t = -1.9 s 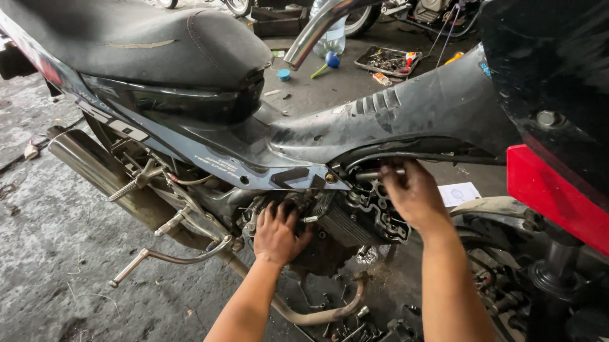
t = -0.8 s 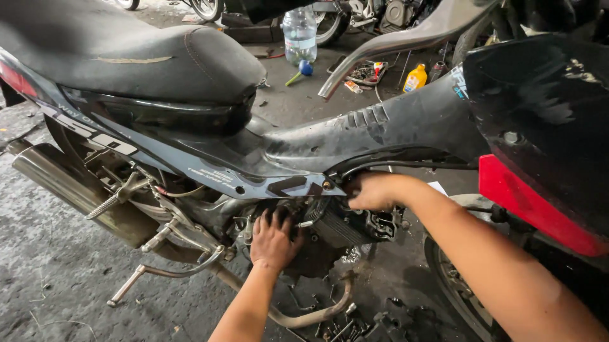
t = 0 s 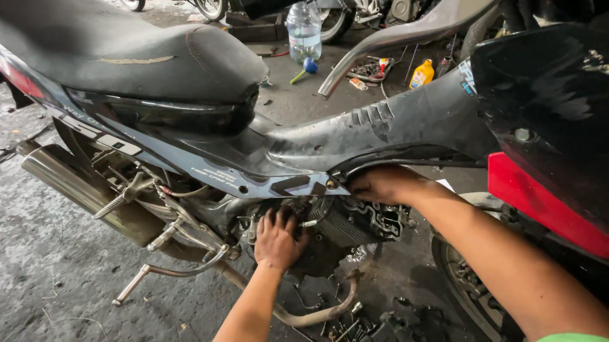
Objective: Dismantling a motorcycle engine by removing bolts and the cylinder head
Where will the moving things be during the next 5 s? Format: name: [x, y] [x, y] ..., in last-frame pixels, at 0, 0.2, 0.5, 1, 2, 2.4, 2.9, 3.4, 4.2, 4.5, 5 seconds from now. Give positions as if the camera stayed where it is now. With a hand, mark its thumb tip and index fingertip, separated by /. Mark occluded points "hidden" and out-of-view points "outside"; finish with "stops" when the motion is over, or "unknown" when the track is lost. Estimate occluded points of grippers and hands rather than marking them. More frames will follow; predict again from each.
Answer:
green-handled screwdriver: hidden hidden hidden outside outside outside outside outside [258, 340] [226, 333] [177, 323]
left hand: [306, 233]/[294, 218] [305, 234]/[293, 219] [308, 231]/[294, 215] [315, 232]/[294, 213] [325, 228]/[308, 216] [325, 230]/[308, 216] [330, 264]/[328, 246] [318, 338]/[314, 327] [308, 227]/[299, 215] [311, 233]/[300, 215] [317, 231]/[302, 213]
right hand: [353, 196]/[346, 192] [356, 196]/[350, 188] [365, 284]/[342, 259] outside [366, 219]/[371, 200] [366, 221]/[371, 201] [360, 298]/[358, 284] outside unknown

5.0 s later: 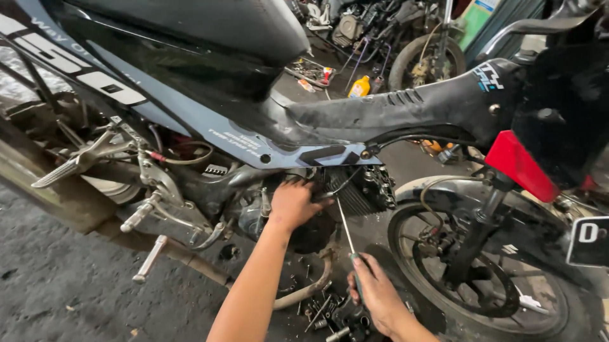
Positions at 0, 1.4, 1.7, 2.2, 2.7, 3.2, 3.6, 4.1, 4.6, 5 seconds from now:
green-handled screwdriver: [350, 245] [354, 243] [351, 238] [365, 228] [351, 232] [340, 233] [348, 232] [349, 240] [355, 228] [351, 226]
right hand: [356, 261]/[349, 260] [345, 256]/[343, 237] [338, 251]/[337, 234] [355, 243]/[347, 231] [335, 247]/[336, 229] [330, 246]/[330, 234] [335, 240]/[332, 228] [341, 237]/[337, 225] [354, 234]/[347, 225] [349, 235]/[342, 225]

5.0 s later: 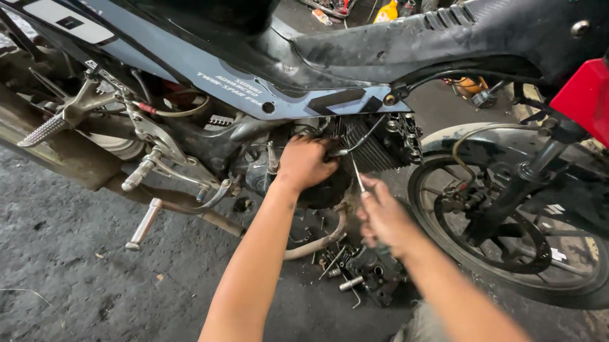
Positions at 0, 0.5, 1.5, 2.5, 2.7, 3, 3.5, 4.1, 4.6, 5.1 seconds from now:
green-handled screwdriver: [364, 195] [358, 193] [413, 212] [417, 211] [408, 212] [392, 216] [375, 214] [374, 212] [375, 211] [382, 212]
left hand: [337, 164]/[330, 149] [334, 166]/[326, 150] [350, 152]/[330, 143] [349, 153]/[328, 142] [349, 154]/[329, 144] [349, 155]/[327, 152] [341, 176]/[334, 149] [349, 165]/[334, 149] stops
right hand: [363, 195]/[357, 182] [362, 200]/[356, 184] [420, 232]/[410, 215] [421, 236]/[414, 221] [416, 238]/[407, 222] [402, 240]/[395, 223] [383, 244]/[374, 221] [381, 241]/[376, 225] [381, 239]/[372, 223] [387, 240]/[382, 223]

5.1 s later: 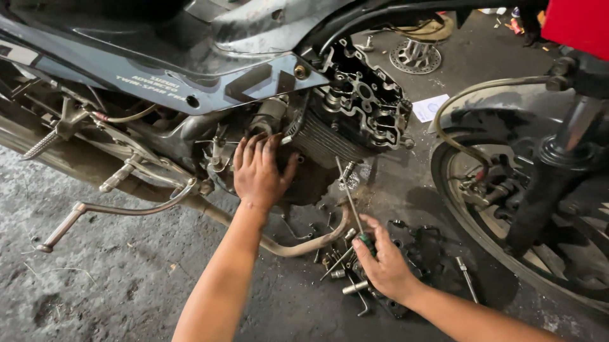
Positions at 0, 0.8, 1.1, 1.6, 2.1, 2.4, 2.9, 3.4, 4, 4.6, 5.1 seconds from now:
green-handled screwdriver: [354, 209] [361, 214] [362, 214] [370, 207] [363, 209] [393, 160] [372, 210] [368, 210] [381, 192] [394, 190] [334, 305]
left hand: [295, 151]/[278, 136] [302, 156]/[277, 135] [310, 155]/[278, 138] [314, 145]/[284, 151] [312, 147]/[284, 152] [311, 145]/[282, 148] [312, 145]/[283, 149] [312, 145]/[282, 152] [313, 147]/[283, 147] stops
right hand: [356, 243]/[356, 221] [359, 240]/[361, 213] [357, 239]/[359, 215] [376, 231]/[375, 212] [364, 231]/[369, 212] [412, 197]/[396, 172] [379, 235]/[376, 214] [370, 234]/[374, 211] [394, 215]/[388, 199] [399, 213]/[391, 192] [345, 313]/[333, 302]

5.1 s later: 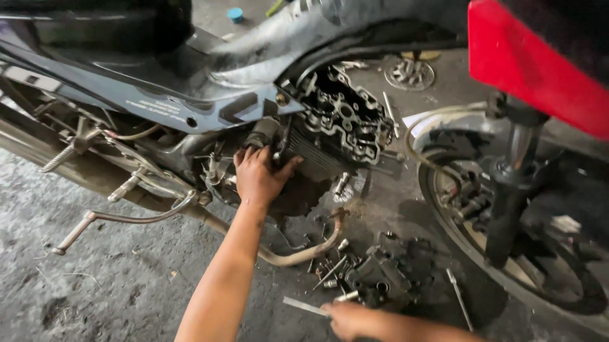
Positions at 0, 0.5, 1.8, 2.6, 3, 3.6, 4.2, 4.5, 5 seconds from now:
green-handled screwdriver: [324, 312] [300, 307] stops
left hand: [300, 159]/[273, 158] [298, 163]/[272, 154] [262, 112]/[265, 112] [268, 116]/[275, 119] [271, 120]/[278, 124] [283, 133]/[279, 131] [275, 117]/[279, 124] [275, 118]/[278, 128] [282, 136]/[280, 129]
right hand: [333, 320]/[323, 308] [347, 214]/[344, 212] [381, 114]/[353, 123] [378, 113]/[356, 118] [380, 125]/[368, 122] [380, 117]/[365, 119] [384, 120]/[360, 133] [384, 113]/[360, 125] [382, 110]/[359, 116]

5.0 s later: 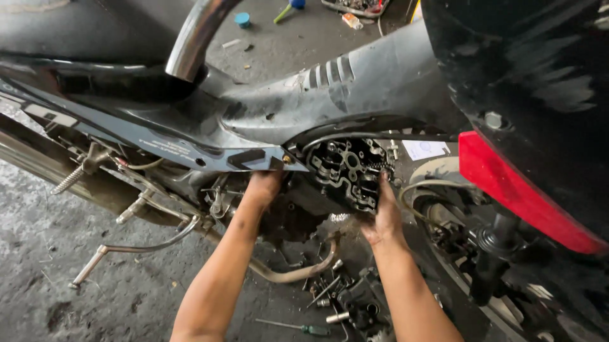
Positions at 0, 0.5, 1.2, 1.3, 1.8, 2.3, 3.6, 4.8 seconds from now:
left hand: [286, 170]/[285, 162] [281, 162]/[284, 160] [288, 163]/[288, 163] [288, 168]/[289, 165] [286, 163]/[294, 162] [280, 163]/[287, 163] [321, 186]/[320, 186] [304, 210]/[294, 194]
right hand: [383, 169]/[361, 168] [384, 173]/[364, 171] [389, 174]/[368, 170] [391, 177]/[369, 173] [393, 176]/[374, 170] [380, 181]/[357, 174] [369, 198]/[383, 205] [384, 188]/[385, 198]

